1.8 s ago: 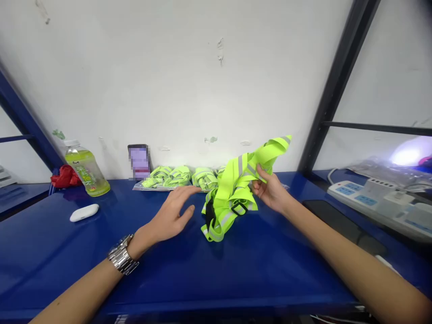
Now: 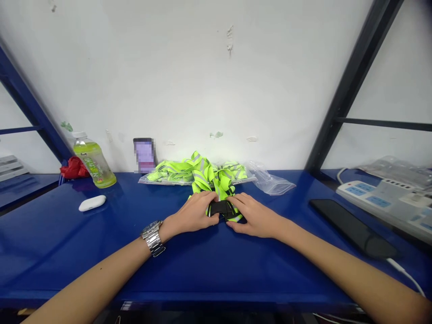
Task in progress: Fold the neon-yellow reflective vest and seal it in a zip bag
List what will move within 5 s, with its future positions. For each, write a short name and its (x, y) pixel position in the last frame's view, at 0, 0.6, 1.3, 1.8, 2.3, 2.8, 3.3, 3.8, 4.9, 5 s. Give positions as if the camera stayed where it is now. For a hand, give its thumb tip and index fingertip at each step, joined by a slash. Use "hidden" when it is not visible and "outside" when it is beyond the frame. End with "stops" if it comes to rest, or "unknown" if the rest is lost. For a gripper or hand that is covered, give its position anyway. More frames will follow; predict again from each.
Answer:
neon-yellow reflective vest: (213, 186) (215, 187) (218, 187) (217, 188) (216, 187) (217, 187) (221, 185) (224, 184) (217, 176) (219, 171)
left hand: (217, 214)/(218, 207) (212, 211)/(217, 202) (210, 203)/(209, 185) (213, 206)/(213, 185) (217, 211)/(222, 185) (219, 211)/(223, 187) (233, 211)/(232, 217) (223, 188)/(218, 192) (212, 154)/(208, 156) (212, 147)/(209, 149)
right hand: (229, 224)/(225, 203) (235, 219)/(228, 198) (240, 211)/(238, 195) (239, 213)/(236, 198) (234, 218)/(234, 210) (233, 218)/(232, 209) (236, 203)/(235, 187) (238, 192)/(239, 181) (232, 179)/(234, 163) (214, 202)/(210, 204)

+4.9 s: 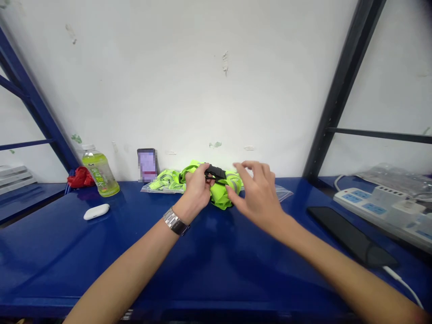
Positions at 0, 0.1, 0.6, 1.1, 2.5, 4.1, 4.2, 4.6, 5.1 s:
neon-yellow reflective vest: (216, 184) (218, 180) (220, 170) (218, 173) (220, 198) (219, 198) (219, 199) (223, 201) (222, 201)
left hand: (211, 164)/(207, 166) (211, 157)/(208, 159) (221, 155)/(220, 156) (211, 160)/(204, 157) (209, 212)/(211, 216) (218, 225)/(217, 230) (223, 232)/(221, 231) (221, 237)/(219, 233) (228, 229)/(216, 230)
right hand: (229, 187)/(231, 172) (212, 209)/(209, 211) (227, 152)/(225, 158) (232, 154)/(235, 151) (239, 221)/(234, 222) unknown

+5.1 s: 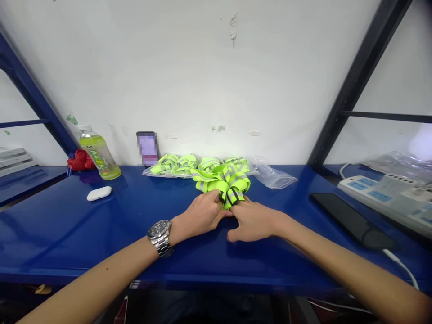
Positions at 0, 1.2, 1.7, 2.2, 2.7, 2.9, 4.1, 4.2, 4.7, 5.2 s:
neon-yellow reflective vest: (225, 185) (225, 189) (223, 189) (219, 195) (218, 191) (220, 193) (220, 201) (220, 200) (219, 202) (216, 202)
left hand: (230, 212)/(218, 214) (224, 208)/(218, 213) (222, 216)/(218, 210) (212, 202)/(211, 209) (215, 204)/(215, 207) (221, 218)/(217, 212) (220, 196)/(212, 208) (219, 195)/(213, 206) (222, 229)/(217, 202) (220, 222)/(215, 207)
right hand: (229, 238)/(237, 229) (232, 217)/(225, 200) (232, 218)/(226, 206) (222, 198)/(226, 209) (226, 201)/(222, 194) (228, 208)/(225, 194) (231, 197)/(232, 205) (230, 196)/(233, 204) (222, 191)/(230, 199) (234, 223)/(225, 203)

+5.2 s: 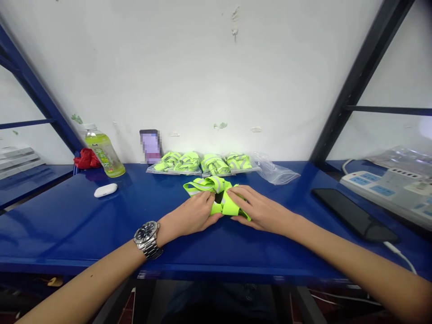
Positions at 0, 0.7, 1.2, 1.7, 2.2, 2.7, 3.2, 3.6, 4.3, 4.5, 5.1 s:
neon-yellow reflective vest: (219, 197) (215, 193) (220, 192) (225, 195) (225, 197) (225, 198) (226, 195) (226, 193) (227, 174) stops
left hand: (223, 216)/(218, 202) (212, 206)/(213, 208) (211, 193)/(207, 201) (213, 190)/(209, 195) (223, 202)/(217, 191) (220, 212)/(220, 186) (215, 206)/(221, 188) (217, 205)/(222, 182) (225, 188)/(225, 178) (227, 177)/(234, 171) (239, 169)/(239, 164)
right hand: (236, 217)/(228, 197) (220, 197)/(232, 199) (216, 181)/(227, 187) (218, 176)/(224, 184) (217, 178)/(216, 174) (222, 220)/(225, 193) (228, 211)/(229, 192) (229, 208)/(232, 193) (226, 190)/(234, 177) (226, 185)/(235, 176) (231, 177)/(240, 152)

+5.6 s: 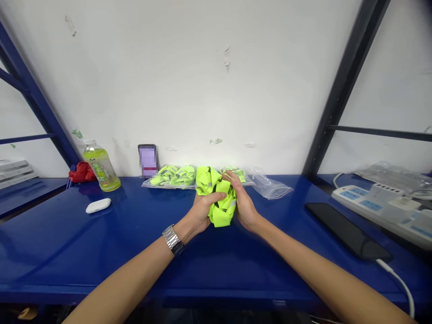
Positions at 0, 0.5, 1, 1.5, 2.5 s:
neon-yellow reflective vest: (216, 195) (218, 197) (219, 196) (220, 196) (227, 193)
right hand: (233, 182)/(226, 171) (233, 182)/(220, 178) (230, 183)/(217, 180) (226, 192)/(214, 184) (229, 189)/(226, 180)

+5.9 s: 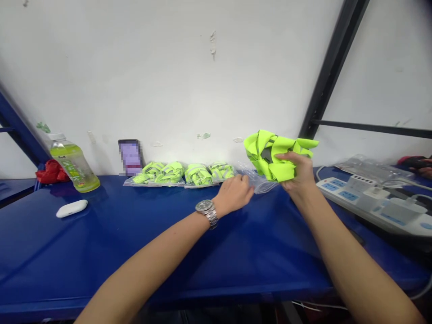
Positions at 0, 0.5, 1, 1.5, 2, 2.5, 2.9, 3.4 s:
neon-yellow reflective vest: (277, 157) (273, 160) (239, 185) (226, 196) (225, 198) (227, 197) (228, 205) (222, 214)
clear plastic zip bag: (257, 181) (238, 168) (193, 175) (182, 192) (181, 191) (178, 197) (177, 202) (169, 206)
left hand: (253, 187)/(247, 184) (240, 162)/(240, 161) (218, 196)/(214, 196) (212, 218)/(212, 180) (215, 214)/(215, 179) (215, 210)/(220, 180) (223, 213)/(224, 176) (214, 215)/(224, 184)
right hand: (277, 157)/(284, 150) (275, 160)/(277, 150) (240, 184)/(237, 175) (227, 196)/(222, 182) (222, 197)/(220, 186) (223, 195)/(224, 186) (219, 201)/(221, 196) (216, 220)/(215, 206)

